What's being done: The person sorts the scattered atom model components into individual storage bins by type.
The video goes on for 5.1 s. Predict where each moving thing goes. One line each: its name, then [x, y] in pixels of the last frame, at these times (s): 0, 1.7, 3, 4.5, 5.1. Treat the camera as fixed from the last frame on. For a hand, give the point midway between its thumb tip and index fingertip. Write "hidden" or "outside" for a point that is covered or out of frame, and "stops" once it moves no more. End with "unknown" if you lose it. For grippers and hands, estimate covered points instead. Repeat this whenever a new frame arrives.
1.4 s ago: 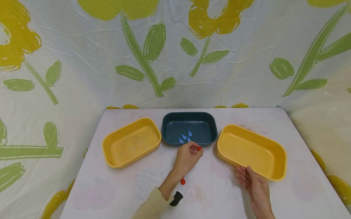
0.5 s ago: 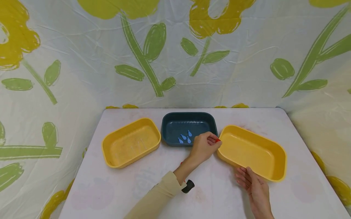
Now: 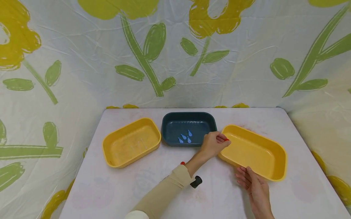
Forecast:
small red atom ball: [227, 140] hidden hidden hidden [258, 173]
left hand: [234, 141] [244, 152] [244, 148] [216, 149] [201, 153]

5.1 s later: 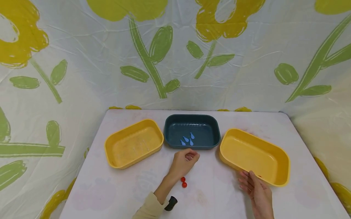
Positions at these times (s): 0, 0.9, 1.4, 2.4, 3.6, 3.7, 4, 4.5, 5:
small red atom ball: hidden [184, 166] [185, 165] [196, 154] [219, 146] [221, 146] [224, 145] [232, 144] [238, 146]
left hand: [205, 156] [194, 164] [194, 165] [206, 156] [228, 148] [230, 148] [233, 146] [240, 145] [247, 148]

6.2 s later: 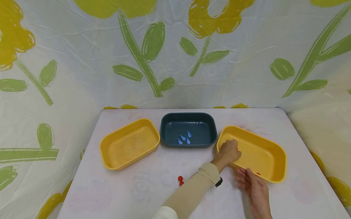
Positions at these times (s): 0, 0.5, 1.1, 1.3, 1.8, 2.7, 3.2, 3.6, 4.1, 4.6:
left hand: [244, 152] [244, 152] [246, 149] [246, 149] [243, 146] [230, 147] [217, 149] [205, 153] [191, 159] [188, 170]

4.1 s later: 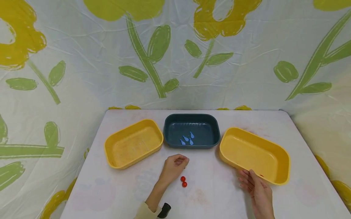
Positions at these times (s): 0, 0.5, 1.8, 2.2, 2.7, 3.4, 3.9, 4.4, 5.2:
small red atom ball: [183, 179] [183, 179] hidden [185, 166] [196, 158] [208, 152] [217, 149] [225, 145] [237, 147]
left hand: [194, 160] [191, 170] [192, 172] [195, 166] [205, 159] [218, 154] [226, 150] [235, 146] [246, 149]

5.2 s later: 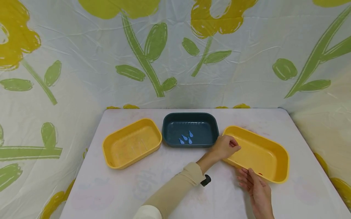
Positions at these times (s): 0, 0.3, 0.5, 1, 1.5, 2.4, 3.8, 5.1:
small red atom ball: [236, 145] [238, 149] hidden hidden hidden hidden [222, 152] [222, 152]
left hand: [245, 147] [247, 152] [247, 153] [246, 153] [245, 152] [244, 149] [217, 152] [192, 169]

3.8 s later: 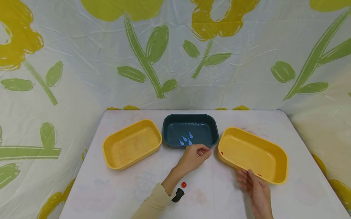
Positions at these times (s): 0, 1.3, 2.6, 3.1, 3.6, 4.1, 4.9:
small red atom ball: [184, 185] [184, 185] [183, 180] [185, 174] [189, 165] [196, 159] [206, 152]
left hand: [217, 153] [192, 170] [192, 181] [193, 175] [197, 168] [203, 161] [215, 154]

